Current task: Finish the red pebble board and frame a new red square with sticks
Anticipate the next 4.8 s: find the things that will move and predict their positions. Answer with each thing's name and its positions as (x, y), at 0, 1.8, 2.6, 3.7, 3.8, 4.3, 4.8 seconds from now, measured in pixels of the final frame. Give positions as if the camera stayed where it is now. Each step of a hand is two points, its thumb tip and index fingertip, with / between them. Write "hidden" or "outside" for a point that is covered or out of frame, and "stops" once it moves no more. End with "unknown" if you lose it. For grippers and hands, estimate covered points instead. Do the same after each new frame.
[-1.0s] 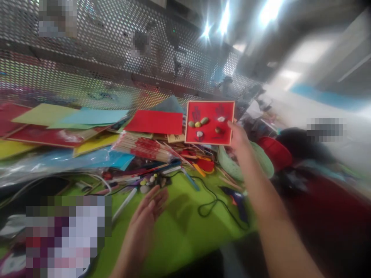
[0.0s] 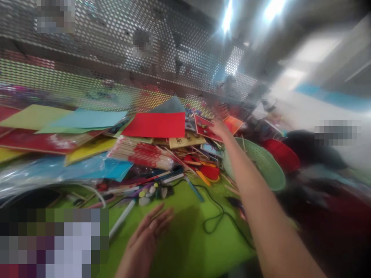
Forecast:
red paper sheet: (155, 125) (185, 206) (175, 268) outside outside outside (173, 252)
left hand: (156, 217)/(161, 205) (147, 241)/(123, 208) outside outside outside (149, 257)/(147, 265) unknown
right hand: (205, 126)/(205, 121) (241, 202)/(230, 198) (189, 183)/(174, 186) unknown

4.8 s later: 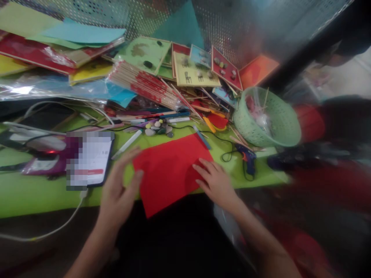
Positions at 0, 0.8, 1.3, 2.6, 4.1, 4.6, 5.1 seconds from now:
thin wooden stick: hidden hidden hidden (190, 141) (197, 117) (189, 121) (173, 136)
right hand: (198, 179)/(193, 166) (211, 146)/(209, 137) (190, 124)/(184, 121) (209, 125)/(207, 130) (219, 119)/(220, 118) (207, 123)/(206, 124) (198, 135)/(196, 136)

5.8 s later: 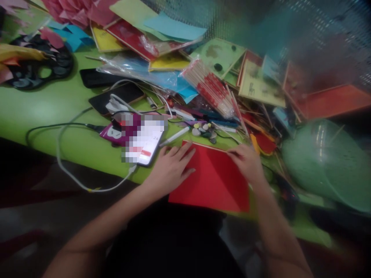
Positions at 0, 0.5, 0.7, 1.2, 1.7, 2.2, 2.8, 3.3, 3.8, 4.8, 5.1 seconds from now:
thin wooden stick: hidden hidden hidden (232, 136) (232, 136) (238, 139) (249, 177) (238, 179) (236, 179) (234, 180) (234, 184)
left hand: (193, 167)/(196, 150) (192, 163)/(197, 147) (192, 164)/(197, 145) (194, 164)/(200, 145) (193, 165)/(199, 145) (192, 166)/(197, 151) (212, 182)/(217, 168) (225, 185)/(231, 171) (227, 182)/(233, 169) (227, 180)/(235, 170) (227, 181)/(239, 171)
right hand: (230, 153)/(226, 154) (237, 151)/(233, 150) (242, 152)/(239, 152) (236, 152)/(231, 153) (243, 144)/(239, 142) (245, 144)/(243, 144) (253, 200)/(248, 192) (241, 201)/(236, 196) (238, 199)/(234, 194) (234, 200)/(230, 196) (247, 198)/(241, 192)

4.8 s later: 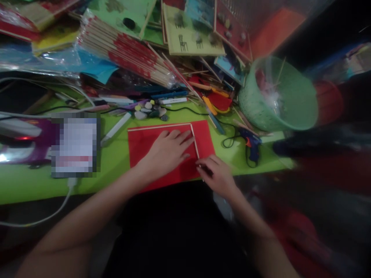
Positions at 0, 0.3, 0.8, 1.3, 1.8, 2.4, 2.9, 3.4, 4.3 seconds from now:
blue pen: (216, 122) (216, 122) (214, 120) (223, 120) (219, 136) (226, 117) (209, 119) (207, 119) (206, 120)
left hand: (188, 152)/(195, 139) (188, 153)/(198, 139) (187, 150)/(194, 135) (187, 135)/(194, 119) (197, 141)/(192, 141) (192, 150)/(192, 148) (191, 147)/(191, 146) stops
right hand: (200, 167)/(196, 165) (210, 160)/(205, 157) (218, 125)/(218, 122) (222, 125)/(222, 119) (227, 141)/(214, 131) (223, 114)/(218, 114) (202, 115)/(204, 117) (201, 117)/(203, 118) (200, 118)/(201, 120)

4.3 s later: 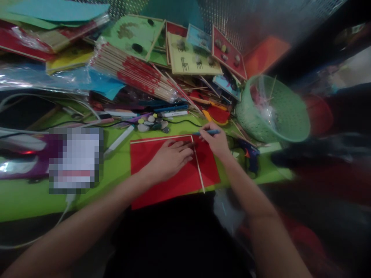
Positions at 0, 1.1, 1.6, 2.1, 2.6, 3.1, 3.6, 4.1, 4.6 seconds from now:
blue pen: (206, 133) (207, 135) (208, 136) (210, 140) (213, 147) (215, 155) (218, 169) (223, 181) (224, 182)
left hand: (191, 157)/(192, 156) (191, 157)/(191, 156) (191, 156)/(191, 155) (191, 157)/(190, 155) (190, 157)/(194, 155) (191, 156)/(197, 149) (191, 157)/(198, 153) stops
right hand: (201, 131)/(202, 133) (201, 133)/(204, 136) (202, 135)/(204, 139) (204, 140)/(205, 143) (205, 147)/(206, 150) (207, 155)/(208, 159) (210, 168)/(212, 171) (214, 181)/(216, 184) (216, 181)/(218, 185)

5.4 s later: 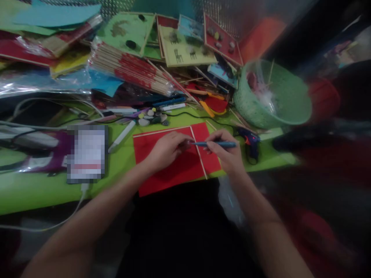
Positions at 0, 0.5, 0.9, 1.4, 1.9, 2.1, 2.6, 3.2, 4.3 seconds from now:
thin wooden stick: (162, 131) (162, 131) (162, 131) (162, 131) (162, 131) (161, 131) (164, 118) (178, 112) hidden
thin wooden stick: (199, 153) (199, 153) (199, 153) (199, 153) (199, 153) (198, 152) (206, 141) (176, 122) hidden
blue pen: (216, 144) (203, 143) (200, 145) (201, 108) (194, 110) (194, 110) (194, 110) hidden hidden
left hand: (188, 145)/(193, 144) (188, 145)/(190, 147) (188, 148)/(183, 155) (179, 135)/(181, 127) (162, 130)/(165, 131) (162, 129)/(165, 131) (160, 122)/(164, 118) (177, 119)/(180, 130) (157, 120)/(159, 123)
right hand: (206, 142)/(208, 142) (209, 138)/(199, 142) (206, 137)/(200, 144) (212, 101)/(209, 106) (204, 120)/(203, 121) (198, 157)/(205, 157) (214, 148)/(215, 150) (185, 142)/(186, 143) (199, 149)/(199, 152)

